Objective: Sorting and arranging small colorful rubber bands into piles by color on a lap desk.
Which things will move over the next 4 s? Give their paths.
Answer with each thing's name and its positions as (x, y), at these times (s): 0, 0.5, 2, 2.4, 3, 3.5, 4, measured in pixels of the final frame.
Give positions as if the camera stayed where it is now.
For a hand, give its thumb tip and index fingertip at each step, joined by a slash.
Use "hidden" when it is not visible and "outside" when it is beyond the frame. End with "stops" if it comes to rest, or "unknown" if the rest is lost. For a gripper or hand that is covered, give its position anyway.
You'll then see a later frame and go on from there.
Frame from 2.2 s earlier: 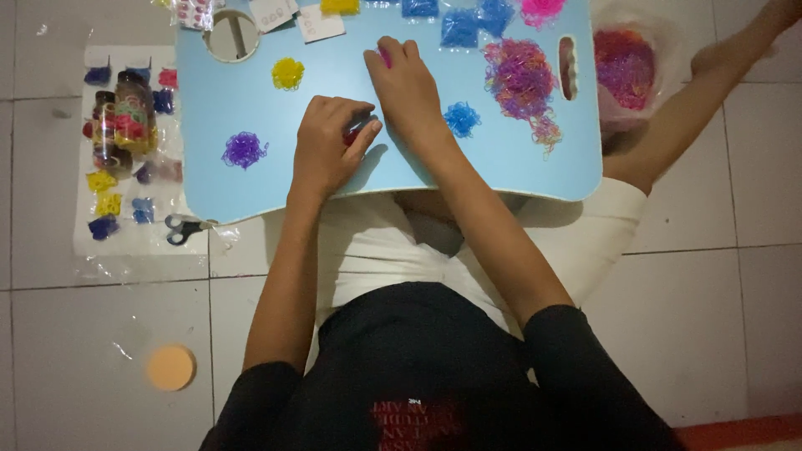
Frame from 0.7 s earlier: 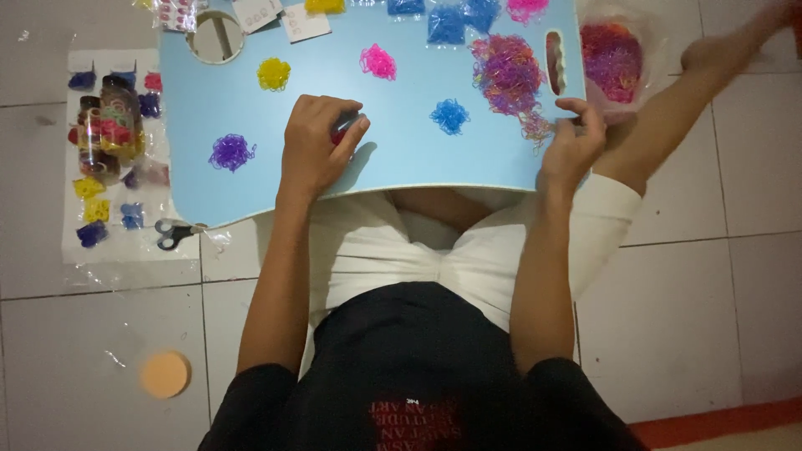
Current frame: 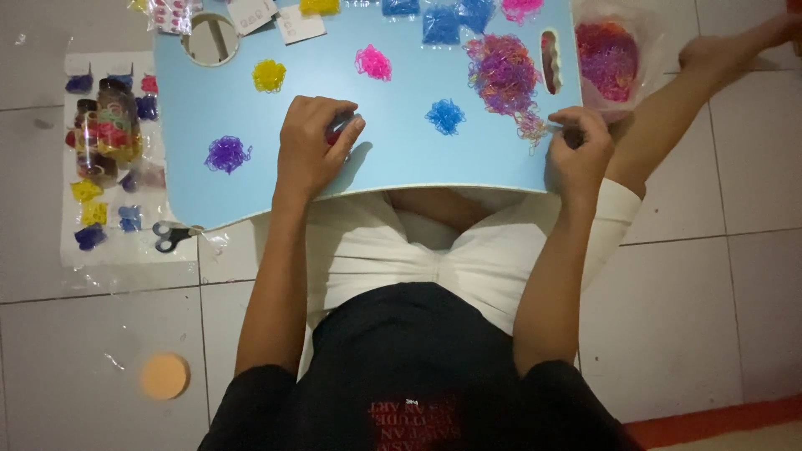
left hand: (361, 118)/(355, 108) (359, 120)/(354, 111) (311, 98)/(333, 86) (322, 102)/(342, 96) (327, 102)/(343, 97) stops
right hand: (561, 135)/(550, 120) (543, 91)/(543, 84) (429, 132)/(447, 92) (426, 120)/(424, 102) (518, 119)/(521, 112) (515, 125)/(517, 123) (515, 112)/(511, 116)

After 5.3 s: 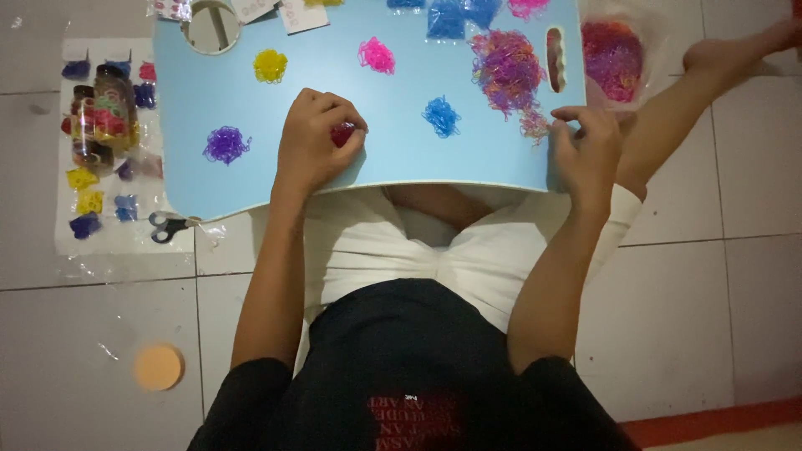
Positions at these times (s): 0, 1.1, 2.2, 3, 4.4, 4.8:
left hand: (363, 129)/(363, 129) (363, 128)/(362, 126) (368, 124)/(365, 124) (227, 125)/(223, 127) (326, 98)/(334, 97) (347, 116)/(351, 106)
right hand: (559, 120)/(552, 112) (546, 110)/(543, 110) (380, 130)/(384, 128) (516, 108)/(514, 102) (485, 107)/(485, 108) (367, 123)/(367, 122)

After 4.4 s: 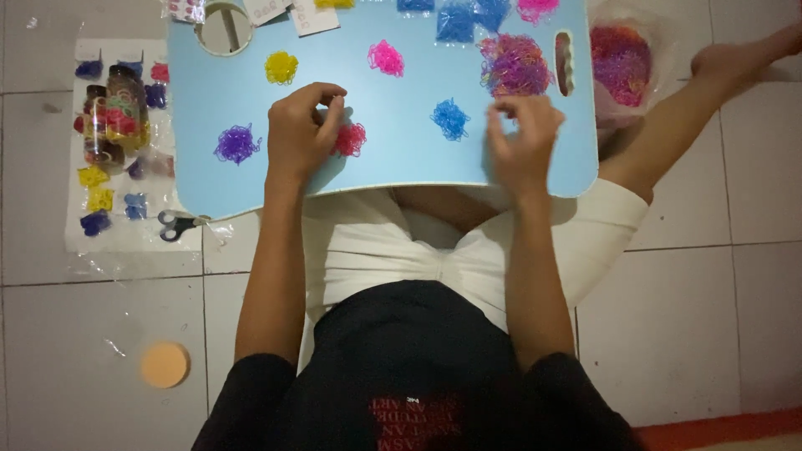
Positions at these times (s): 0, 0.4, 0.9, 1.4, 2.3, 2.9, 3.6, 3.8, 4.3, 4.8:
left hand: (335, 100)/(344, 100) (356, 118)/(361, 108) (311, 85)/(312, 80) (277, 75)/(274, 52) (342, 97)/(341, 91) stops
right hand: (493, 111)/(493, 112) (376, 126)/(376, 125) (368, 124)/(371, 120) (369, 126)/(370, 121) (433, 112)/(435, 108) (551, 124)/(549, 120) (563, 116)/(565, 110) (565, 116)/(564, 111) (569, 121)/(567, 116) (543, 113)/(552, 99)

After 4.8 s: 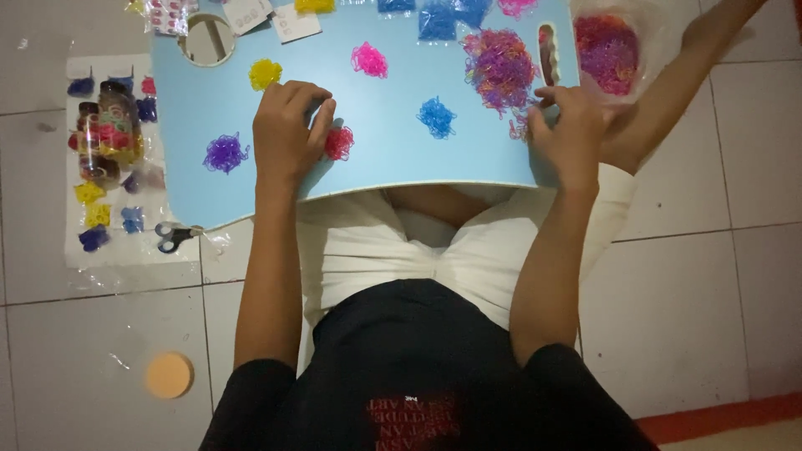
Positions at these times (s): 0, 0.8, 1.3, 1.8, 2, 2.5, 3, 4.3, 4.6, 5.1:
right hand: (529, 105)/(537, 91) (510, 100)/(519, 91) (512, 101)/(517, 99) (525, 101)/(521, 101) (526, 101)/(523, 98) (522, 95)/(520, 99) (505, 87)/(496, 87) (515, 82)/(507, 81) (520, 82)/(513, 74) (509, 79)/(506, 77)

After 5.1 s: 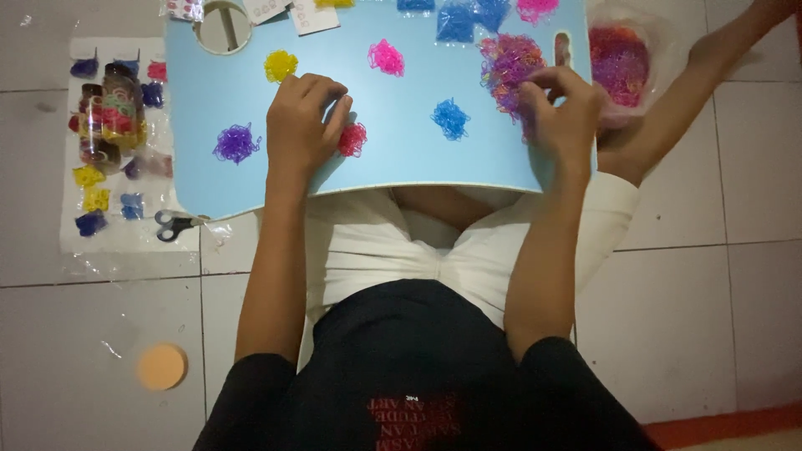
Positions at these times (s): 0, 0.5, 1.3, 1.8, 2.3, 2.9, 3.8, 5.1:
left hand: (345, 98)/(342, 96) (347, 101)/(342, 98) (345, 98)/(343, 95) (346, 101)/(342, 95) (348, 99)/(344, 97) (367, 146)/(360, 129) (367, 136)/(365, 135) (360, 124)/(355, 116)
right hand: (526, 84)/(524, 82) (398, 47)/(393, 49) (381, 82)/(369, 31) (402, 70)/(381, 36) (565, 95)/(552, 84) (537, 127)/(536, 115) (553, 125)/(549, 117) (556, 108)/(552, 107)

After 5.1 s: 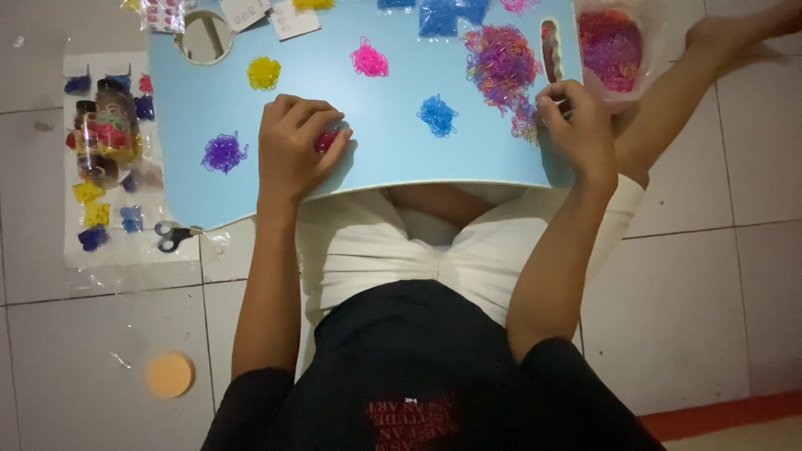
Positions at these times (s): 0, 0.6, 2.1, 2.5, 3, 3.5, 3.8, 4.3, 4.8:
left hand: (345, 127)/(339, 119) (344, 127)/(338, 120) (345, 125)/(340, 115) (346, 126)/(338, 116) (292, 99)/(310, 85) (351, 142)/(345, 129) (348, 132)/(337, 107) (295, 106)/(302, 87) (297, 107)/(305, 90)
right hand: (544, 98)/(541, 97) (449, 104)/(447, 98) (423, 117)/(418, 112) (453, 104)/(444, 90) (429, 123)/(427, 102) (525, 89)/(517, 86) (530, 122)/(529, 121) (517, 122)/(523, 126) (531, 110)/(530, 110)

